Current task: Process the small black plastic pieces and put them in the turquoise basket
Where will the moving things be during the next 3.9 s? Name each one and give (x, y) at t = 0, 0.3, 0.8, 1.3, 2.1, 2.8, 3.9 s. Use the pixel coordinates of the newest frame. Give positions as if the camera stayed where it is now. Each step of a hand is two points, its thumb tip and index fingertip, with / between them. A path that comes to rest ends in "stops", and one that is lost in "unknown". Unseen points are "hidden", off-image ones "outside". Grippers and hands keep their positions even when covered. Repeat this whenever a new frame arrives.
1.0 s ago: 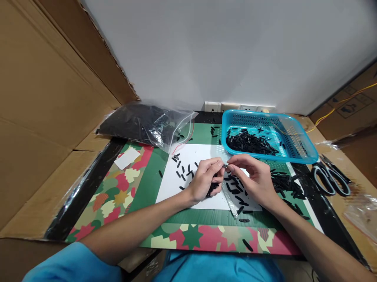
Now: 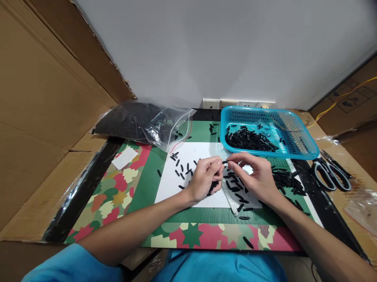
long flat white-gray file: (229, 195) (229, 195) hidden hidden (220, 184) (223, 159) (231, 157)
handful of small black plastic pieces: (213, 186) (208, 178) (208, 178) (208, 179) (205, 180) (208, 182) (210, 182)
small black plastic piece: (225, 162) (214, 151) (213, 151) (215, 152) (207, 150) (214, 154) (214, 154)
left hand: (225, 158)/(218, 173) (213, 148)/(210, 164) (213, 149)/(212, 164) (214, 150)/(212, 166) (204, 150)/(206, 166) (213, 153)/(210, 171) (211, 152)/(211, 169)
right hand: (230, 164)/(228, 165) (221, 182)/(222, 178) (227, 178)/(216, 168) (231, 175)/(220, 171) (221, 177)/(223, 182) (229, 168)/(231, 168) (234, 165)/(234, 156)

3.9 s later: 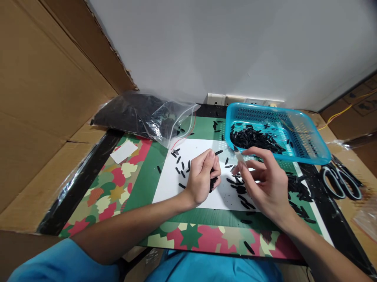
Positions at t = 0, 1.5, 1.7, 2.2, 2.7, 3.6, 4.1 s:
long flat white-gray file: (240, 159) (282, 175) (280, 175) (280, 175) (283, 175) (280, 168) (276, 171)
small black plastic piece: (219, 153) (225, 162) (225, 162) (226, 162) (226, 160) (233, 161) (232, 159)
left hand: (215, 151)/(214, 168) (225, 159)/(216, 175) (225, 159)/(216, 176) (225, 159)/(216, 176) (224, 158)/(220, 175) (229, 163)/(229, 175) (231, 163)/(226, 175)
right hand: (240, 166)/(240, 156) (239, 168)/(240, 169) (238, 168)/(240, 169) (239, 168)/(239, 169) (240, 165)/(240, 165) (242, 161)/(245, 167) (239, 160)/(245, 169)

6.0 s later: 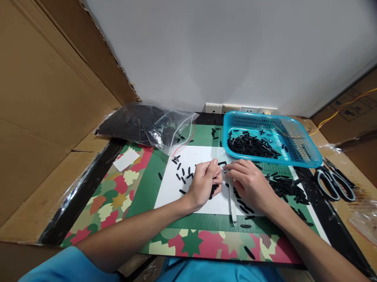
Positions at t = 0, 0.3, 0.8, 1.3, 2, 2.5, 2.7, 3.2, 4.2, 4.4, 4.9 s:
handful of small black plastic pieces: (213, 190) (214, 191) (215, 191) (214, 188) (207, 179) (210, 188) (212, 190) (214, 193) (216, 192) stops
small black plastic piece: hidden hidden hidden hidden (208, 193) (229, 172) (228, 168) (226, 169) (229, 167) stops
left hand: (218, 157)/(213, 177) (224, 159)/(215, 180) (224, 160)/(216, 183) (221, 157)/(217, 178) (210, 152)/(207, 164) (220, 157)/(217, 172) (223, 159)/(221, 174) (228, 163)/(221, 179) stops
right hand: (231, 174)/(225, 179) (231, 170)/(226, 163) (230, 170)/(226, 170) (253, 157)/(251, 153) (215, 201)/(208, 199) (236, 180)/(230, 181) (238, 173)/(230, 175) (237, 171)/(228, 173) (233, 170)/(233, 170) stops

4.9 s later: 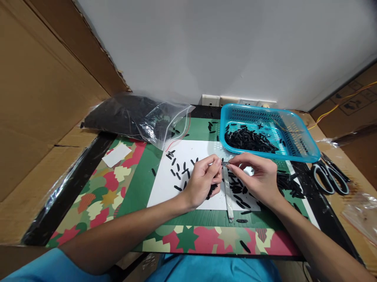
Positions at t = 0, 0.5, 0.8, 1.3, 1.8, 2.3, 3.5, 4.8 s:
handful of small black plastic pieces: (212, 190) (223, 192) (221, 189) (211, 189) (213, 190) (213, 187) (211, 190) (211, 191)
left hand: (223, 158)/(217, 174) (240, 192)/(230, 206) (238, 183)/(228, 200) (219, 154)/(223, 170) (220, 155)/(224, 170) (217, 156)/(223, 171) (222, 160)/(217, 175) (222, 159)/(216, 176)
right hand: (230, 166)/(230, 167) (227, 169)/(230, 174) (223, 168)/(215, 164) (222, 179)/(217, 177) (217, 181)/(218, 185) (219, 178)/(220, 182) (228, 166)/(226, 165) (227, 166)/(224, 170)

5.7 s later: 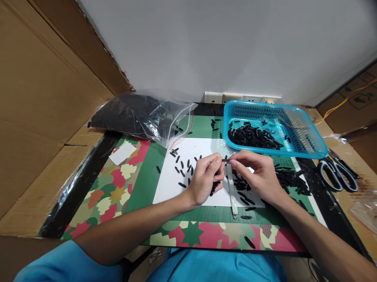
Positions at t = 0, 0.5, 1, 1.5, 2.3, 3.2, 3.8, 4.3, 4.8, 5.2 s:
small black plastic piece: hidden hidden hidden hidden hidden (224, 169) (229, 162) stops
left hand: (225, 155)/(220, 172) (225, 155)/(220, 173) (228, 160)/(220, 173) (229, 161)/(221, 174) (221, 152)/(225, 166) (226, 155)/(228, 163) (227, 158)/(222, 170) (227, 157)/(221, 169) stops
right hand: (231, 162)/(227, 166) (231, 162)/(228, 167) (231, 162)/(228, 166) (232, 162)/(229, 167) (250, 149)/(251, 148) (230, 167)/(229, 171) (235, 162)/(231, 162) (234, 162)/(230, 165) stops

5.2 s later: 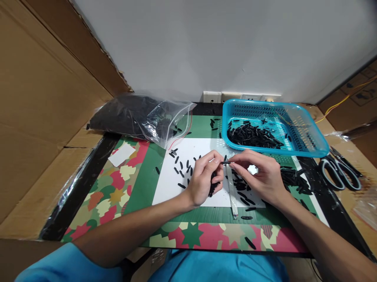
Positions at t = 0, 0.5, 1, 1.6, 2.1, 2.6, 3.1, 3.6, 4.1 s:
handful of small black plastic pieces: (213, 186) (214, 188) (214, 188) (214, 187) (204, 181) (205, 184) (206, 180) stops
left hand: (223, 156)/(221, 168) (224, 157)/(222, 171) (226, 158)/(221, 170) (225, 157)/(222, 170) (212, 148)/(213, 170) (219, 157)/(209, 172) (214, 145)/(230, 154) (213, 144)/(230, 148) (219, 148)/(218, 167)
right hand: (233, 164)/(230, 166) (235, 164)/(232, 165) (235, 165)/(231, 165) (238, 161)/(234, 160) (231, 165)/(225, 167) (218, 173)/(216, 175) (219, 174)/(215, 180) (219, 171)/(217, 177) (235, 161)/(232, 164)

